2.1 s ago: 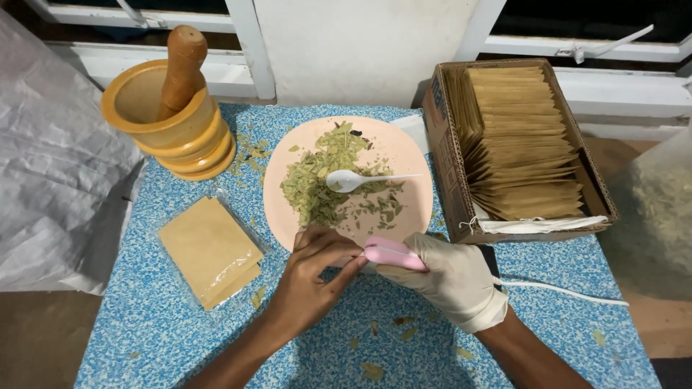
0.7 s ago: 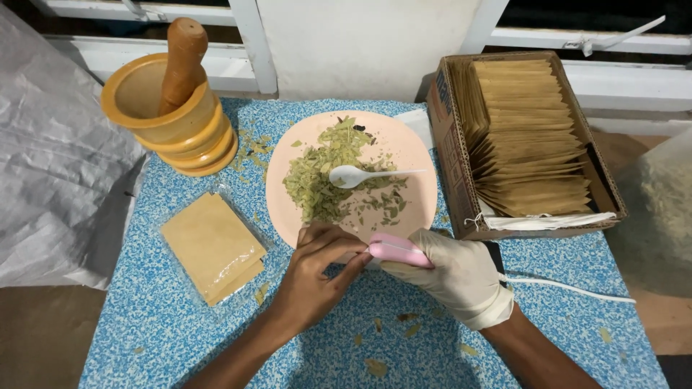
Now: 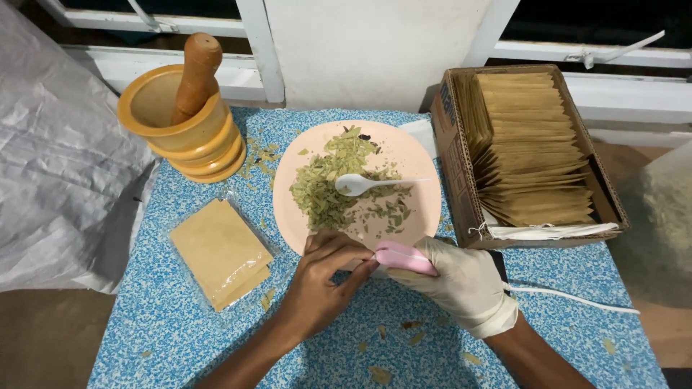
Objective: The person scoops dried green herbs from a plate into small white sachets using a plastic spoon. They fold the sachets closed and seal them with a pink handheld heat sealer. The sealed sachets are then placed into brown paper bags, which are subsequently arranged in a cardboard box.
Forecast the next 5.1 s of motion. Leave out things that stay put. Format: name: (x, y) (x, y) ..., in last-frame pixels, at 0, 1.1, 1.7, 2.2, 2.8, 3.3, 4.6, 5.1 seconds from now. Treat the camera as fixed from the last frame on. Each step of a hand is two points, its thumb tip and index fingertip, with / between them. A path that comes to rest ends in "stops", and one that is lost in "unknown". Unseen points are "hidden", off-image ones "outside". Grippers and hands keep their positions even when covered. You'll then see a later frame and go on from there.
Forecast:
right hand: (389, 276)/(427, 272) (391, 272)/(402, 263) (390, 275)/(426, 273) (389, 276)/(432, 276) (391, 273)/(416, 269) (389, 274)/(426, 273) stops

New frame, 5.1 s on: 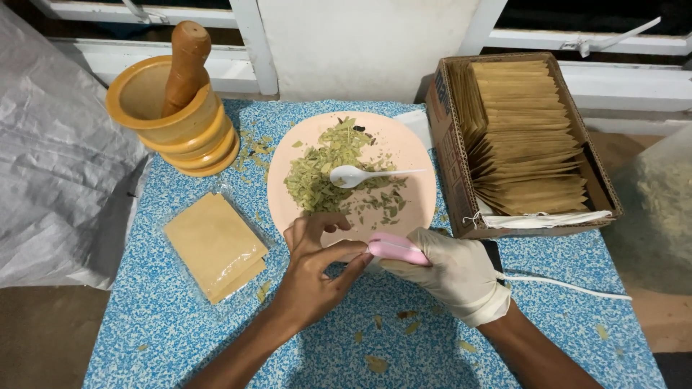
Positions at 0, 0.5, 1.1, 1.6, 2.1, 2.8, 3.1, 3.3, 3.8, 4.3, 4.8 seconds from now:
right hand: (384, 270)/(417, 261) (381, 270)/(419, 261) (380, 271)/(422, 264) (384, 269)/(418, 262) (384, 265)/(407, 257) (386, 265)/(390, 250) (384, 270)/(416, 260) (383, 270)/(422, 263) (382, 269)/(424, 265) (381, 267)/(422, 263) (387, 260)/(390, 249)

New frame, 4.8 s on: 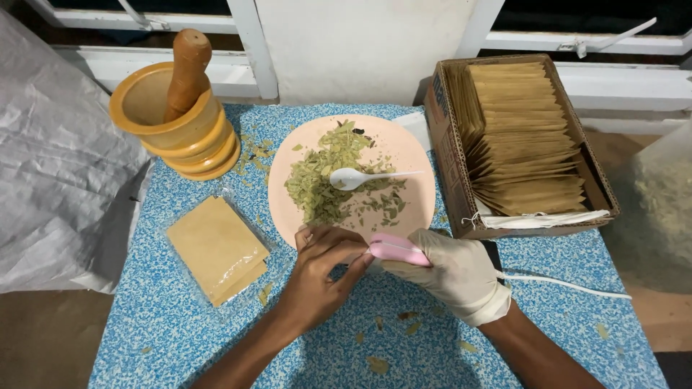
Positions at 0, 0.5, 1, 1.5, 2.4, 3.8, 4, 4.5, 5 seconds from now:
right hand: (388, 261)/(390, 250) (383, 271)/(415, 261) (383, 269)/(418, 263) (383, 268)/(420, 265) (383, 269)/(423, 265) (384, 271)/(413, 260) (383, 270)/(420, 262) stops

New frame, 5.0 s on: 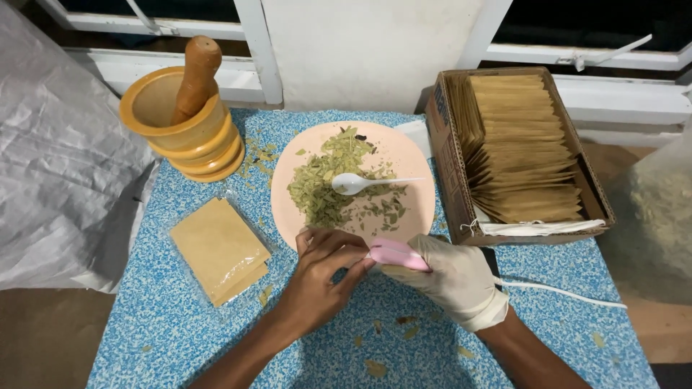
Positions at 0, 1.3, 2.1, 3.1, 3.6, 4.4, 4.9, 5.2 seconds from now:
pink handheld heat sealer: (399, 255) (399, 257) (397, 257) (397, 256) (400, 258) (398, 256) (500, 288) (558, 298)
right hand: (383, 274)/(419, 269) (383, 276)/(418, 268) (383, 274)/(417, 271) (382, 277)/(421, 274) (383, 278)/(414, 267) (382, 274)/(421, 266) (479, 319)/(491, 262) (553, 313)/(534, 280)

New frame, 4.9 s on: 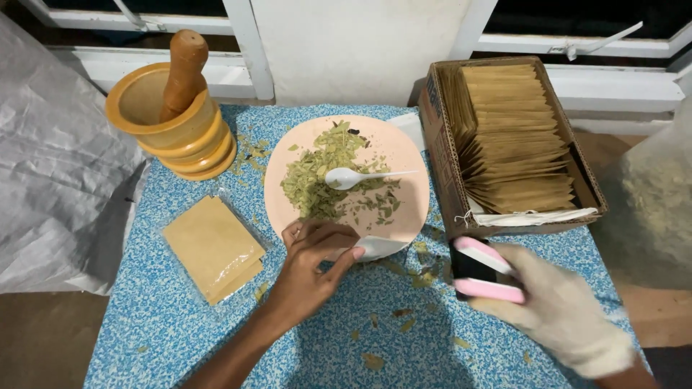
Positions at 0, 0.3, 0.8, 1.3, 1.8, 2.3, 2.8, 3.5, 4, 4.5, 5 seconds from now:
pink handheld heat sealer: (495, 277) (552, 285) (538, 273) (566, 301) stops
small white herb sachet: (377, 249) (379, 251) (376, 245) (367, 233) (366, 237) (359, 246) (359, 248) (297, 207) (282, 196) (283, 194) (286, 199)
left hand: (361, 254)/(361, 248) (362, 253)/(363, 246) (358, 253)/(358, 244) (349, 243)/(351, 233) (345, 236)/(345, 231) (358, 262)/(355, 238) (359, 261)/(358, 254) (298, 211)/(300, 208) (283, 203)/(285, 200) (283, 205)/(285, 202) (287, 206)/(289, 206)
right hand: (475, 307)/(486, 251) (548, 300)/(529, 268) (517, 292)/(542, 240) (419, 267)/(428, 204) (356, 268)/(355, 242) (361, 260)/(352, 251) (350, 263)/(340, 265) (299, 285)/(299, 285) (258, 263)/(259, 273) (253, 260)/(253, 272) (262, 261)/(263, 276)

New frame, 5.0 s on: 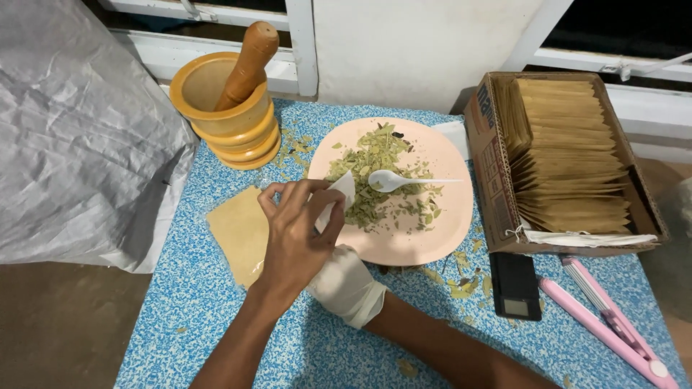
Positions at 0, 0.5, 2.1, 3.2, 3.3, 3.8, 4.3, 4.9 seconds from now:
small white herb sachet: (339, 196) (344, 198) (400, 240) (400, 243) (401, 242) (402, 247) (402, 242) (402, 249)
left hand: (339, 203)/(343, 203) (345, 206)/(348, 204) (401, 260)/(393, 256) (397, 260)/(393, 254) stops
right hand: (300, 255)/(301, 270) (322, 271)/(322, 287) (433, 266)/(422, 259) (425, 268)/(420, 251) (426, 270)/(423, 255) stops

